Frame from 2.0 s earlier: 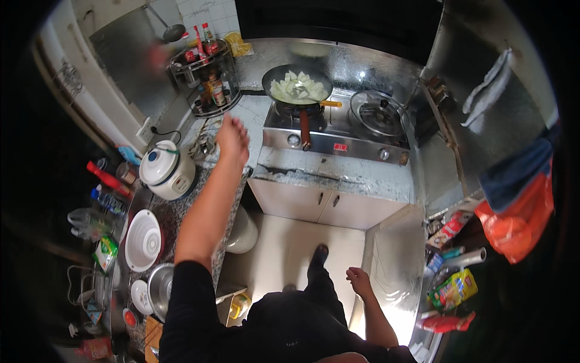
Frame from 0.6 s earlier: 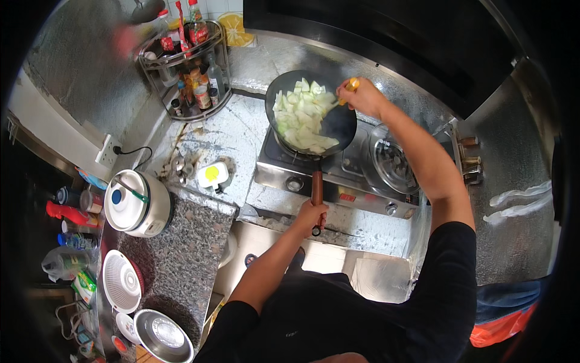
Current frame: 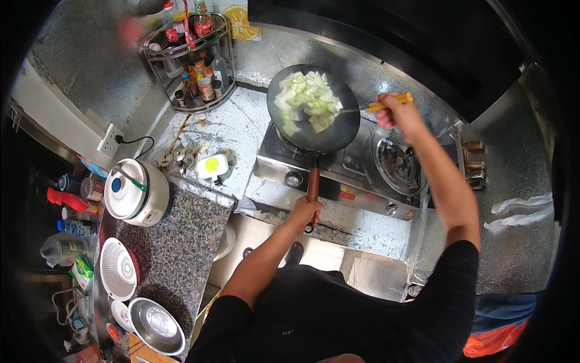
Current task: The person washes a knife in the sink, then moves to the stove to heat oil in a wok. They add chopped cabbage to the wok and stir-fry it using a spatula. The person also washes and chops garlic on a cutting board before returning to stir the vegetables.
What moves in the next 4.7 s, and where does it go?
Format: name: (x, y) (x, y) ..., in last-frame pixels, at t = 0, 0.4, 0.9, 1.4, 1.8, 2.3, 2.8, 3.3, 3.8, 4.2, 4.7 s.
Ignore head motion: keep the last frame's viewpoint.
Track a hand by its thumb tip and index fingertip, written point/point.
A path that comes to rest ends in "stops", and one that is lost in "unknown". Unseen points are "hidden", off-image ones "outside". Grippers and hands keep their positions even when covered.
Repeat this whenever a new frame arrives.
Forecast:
black wok with wooden handle: (313, 110) (314, 111) (315, 112) (314, 110) (314, 110) (311, 110) (311, 109) (312, 108) (313, 100) (309, 116) (309, 127)
metal spatula with yellow handle: (359, 109) (344, 121) (346, 107) (341, 115) (361, 116) (343, 102) (361, 111) (350, 146) (459, 215) (463, 237) (454, 233)
left hand: (322, 205)/(318, 206) (325, 203)/(322, 205) (324, 205)/(320, 206) (325, 204)/(321, 205) (323, 203)/(320, 203) (322, 201)/(318, 202) (324, 196)/(319, 201) (326, 186)/(320, 190) (311, 171)/(304, 179) (305, 191)/(298, 199) (298, 199)/(297, 199)
right hand: (385, 97)/(379, 102) (351, 127)/(354, 125) (376, 96)/(369, 99) (349, 124)/(349, 124) (377, 92)/(374, 103) (356, 91)/(351, 96) (367, 112)/(365, 116) (375, 194)/(368, 185) (450, 277)/(455, 271) (449, 286)/(453, 283) (443, 281)/(446, 277)

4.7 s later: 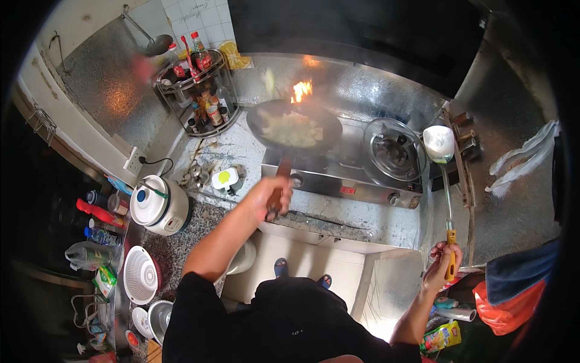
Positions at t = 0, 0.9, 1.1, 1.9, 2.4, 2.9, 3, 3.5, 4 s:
black wok with wooden handle: (294, 127) (291, 127) (288, 127) (285, 129) (296, 115) (298, 121) (298, 121) (298, 121) hidden
metal spatula with yellow handle: (448, 198) (433, 202) (432, 200) (418, 191) (341, 124) (333, 141) (333, 141) hidden hidden
beige cabinet door with dark handle: hidden hidden hidden hidden hidden (334, 246) (334, 246) (367, 250) (371, 275)
left hand: (289, 183)/(288, 184) (286, 212)/(283, 215) (286, 181)/(284, 189) (283, 212)/(281, 213) (303, 173)/(300, 175) (295, 195)/(295, 198) (278, 230)/(276, 227) (289, 314)/(286, 318) (289, 289)/(288, 282)
right hand: (449, 250)/(451, 246) (437, 258)/(440, 254) (436, 248)/(436, 245) (425, 243)/(425, 241) (360, 127)/(357, 127) (351, 192)/(353, 187) (354, 220)/(352, 219) (334, 238)/(337, 241) (354, 304)/(354, 304)

